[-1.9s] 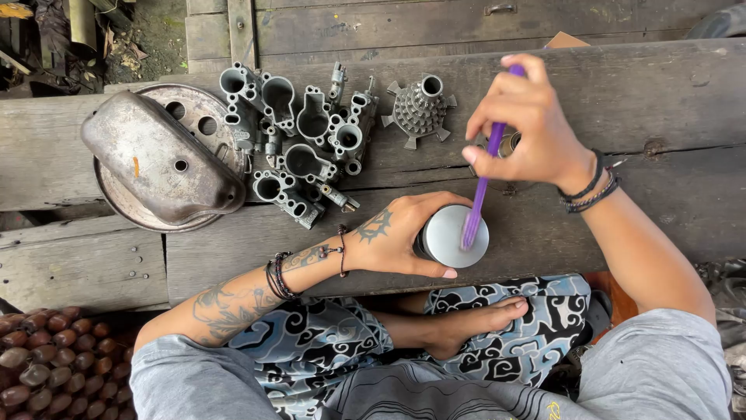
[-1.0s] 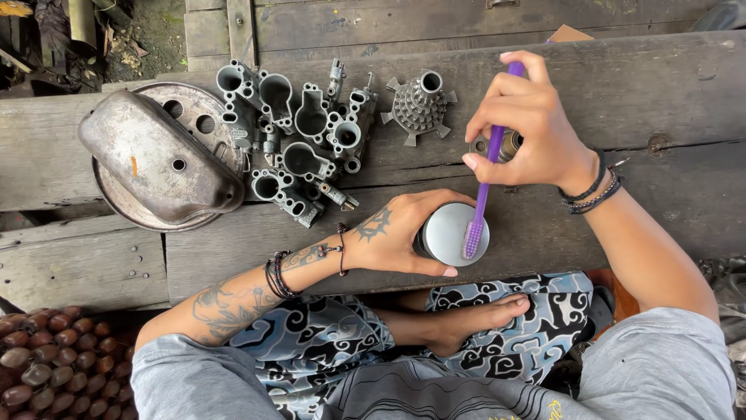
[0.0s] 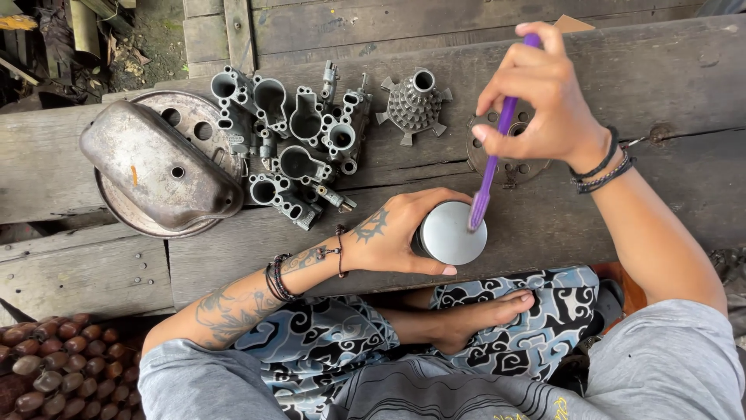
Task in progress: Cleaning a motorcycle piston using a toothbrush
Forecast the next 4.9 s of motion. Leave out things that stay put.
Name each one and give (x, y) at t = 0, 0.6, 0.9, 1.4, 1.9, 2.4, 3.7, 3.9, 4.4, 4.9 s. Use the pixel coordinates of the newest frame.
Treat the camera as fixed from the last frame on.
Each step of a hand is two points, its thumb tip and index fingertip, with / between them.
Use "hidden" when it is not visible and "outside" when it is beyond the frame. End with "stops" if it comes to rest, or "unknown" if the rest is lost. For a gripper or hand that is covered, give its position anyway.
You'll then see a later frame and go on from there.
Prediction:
purple toothbrush: (501, 133) (499, 135) (502, 125) (503, 126) (501, 128) (493, 142) (490, 143) (494, 136) (495, 126) (484, 146)
right hand: (479, 128)/(486, 117) (475, 131)/(483, 122) (481, 118)/(489, 110) (480, 120)/(489, 111) (479, 121)/(488, 113) (470, 137)/(478, 127) (468, 138)/(476, 128) (470, 130)/(479, 122) (472, 117)/(484, 112) (460, 141)/(471, 132)

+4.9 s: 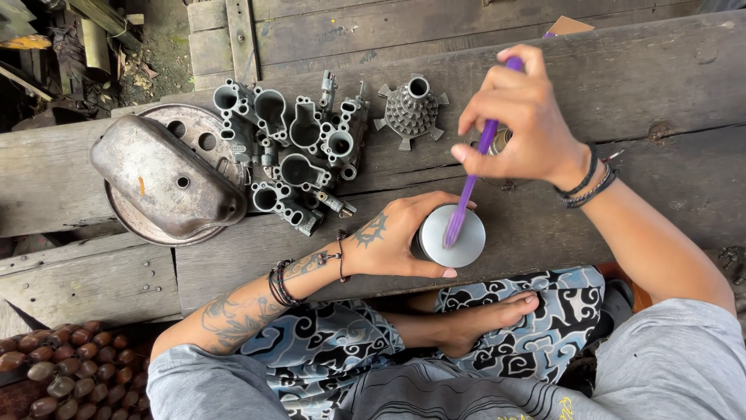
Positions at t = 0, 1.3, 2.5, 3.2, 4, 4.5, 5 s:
purple toothbrush: (481, 152) (492, 135) (490, 138) (490, 131) (486, 149) (490, 139) (493, 132)
right hand: (457, 147)/(468, 138) (469, 129)/(479, 121) (466, 133)/(477, 126) (468, 121)/(481, 117) (463, 142)/(474, 134) (468, 128)/(479, 125) (472, 122)/(482, 119)

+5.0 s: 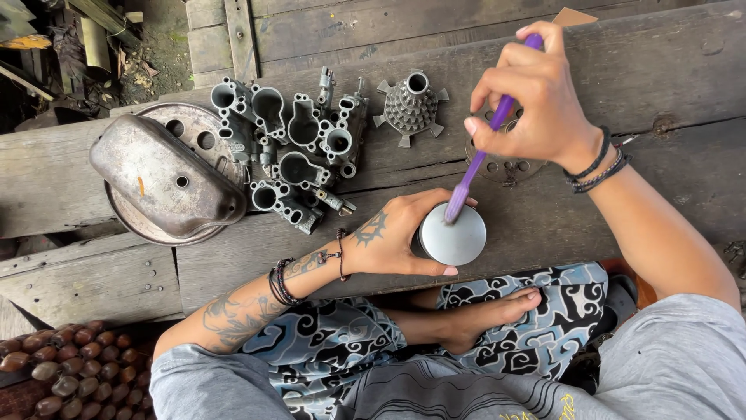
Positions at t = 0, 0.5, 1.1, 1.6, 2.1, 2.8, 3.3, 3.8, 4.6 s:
purple toothbrush: (492, 128) (487, 147) (490, 127) (485, 141) (483, 144) (484, 137) (487, 131) (485, 137) (489, 132)
right hand: (471, 118)/(481, 115) (464, 140)/(475, 132) (470, 115)/(482, 113) (464, 133)/(473, 128) (461, 135)/(472, 130) (462, 128)/(474, 124) (467, 121)/(479, 118) stops

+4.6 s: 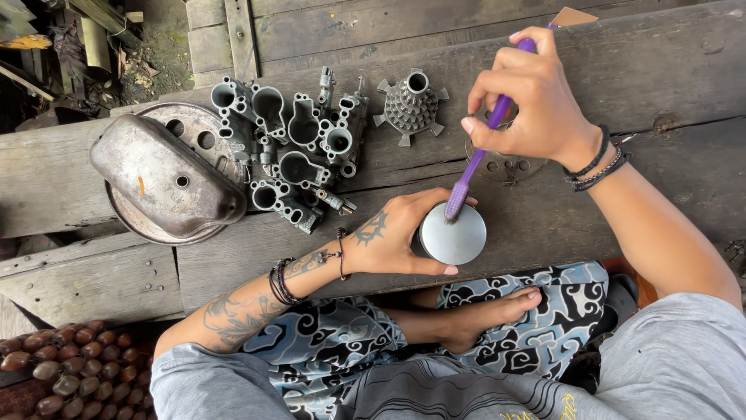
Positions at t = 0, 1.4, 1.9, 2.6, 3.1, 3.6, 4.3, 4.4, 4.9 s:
purple toothbrush: (490, 131) (485, 141) (487, 137) (484, 146) (489, 132) (489, 128) (484, 151) (490, 134) (490, 123)
right hand: (470, 119)/(480, 116) (459, 136)/(474, 128) (461, 130)/(478, 122) (458, 142)/(472, 131) (463, 125)/(481, 118) (462, 120)/(484, 114) (457, 149)/(471, 136) (464, 126)/(478, 119) (465, 115)/(485, 109)

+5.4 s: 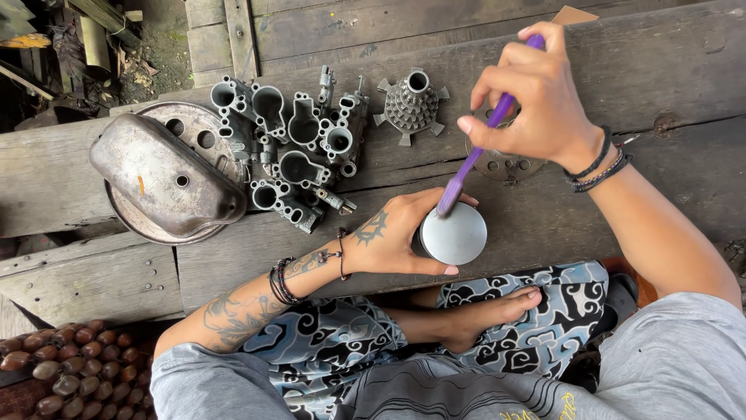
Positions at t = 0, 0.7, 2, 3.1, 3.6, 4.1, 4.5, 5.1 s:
right hand: (463, 118)/(483, 113) (466, 117)/(482, 115) (462, 125)/(482, 122) (478, 104)/(486, 112) (473, 118)/(482, 122) (475, 116)/(483, 122) (477, 113)/(487, 121) (480, 104)/(490, 112)

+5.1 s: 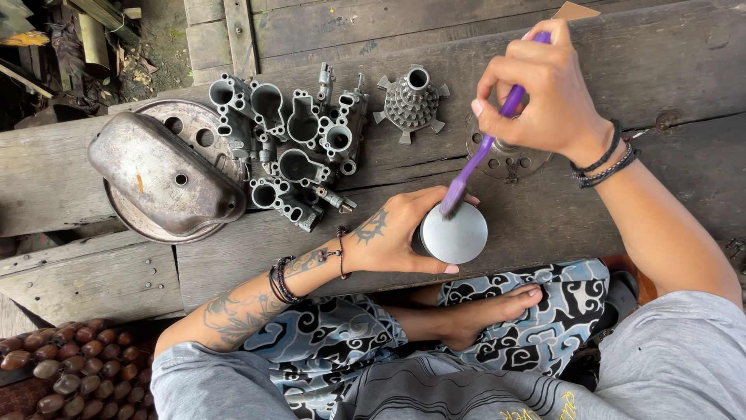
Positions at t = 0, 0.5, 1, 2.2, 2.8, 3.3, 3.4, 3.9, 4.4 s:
purple toothbrush: (497, 125) (497, 119) (498, 123) (497, 129) (497, 133) (496, 147) (497, 148) (492, 143) (492, 133)
left hand: (449, 272)/(472, 203) (449, 272)/(472, 201) (447, 276)/(474, 208) (448, 276)/(466, 213) (449, 273)/(470, 207) (447, 278)/(470, 213) (448, 278)/(470, 214) (446, 275)/(467, 210) (448, 275)/(460, 212)
right hand: (481, 100)/(491, 108) (483, 93)/(493, 102) (481, 98)/(492, 105) (476, 108)/(484, 109) (477, 112)/(486, 113) (476, 129)/(483, 129) (478, 131)/(484, 127) (469, 122)/(481, 123) (470, 106)/(483, 114)

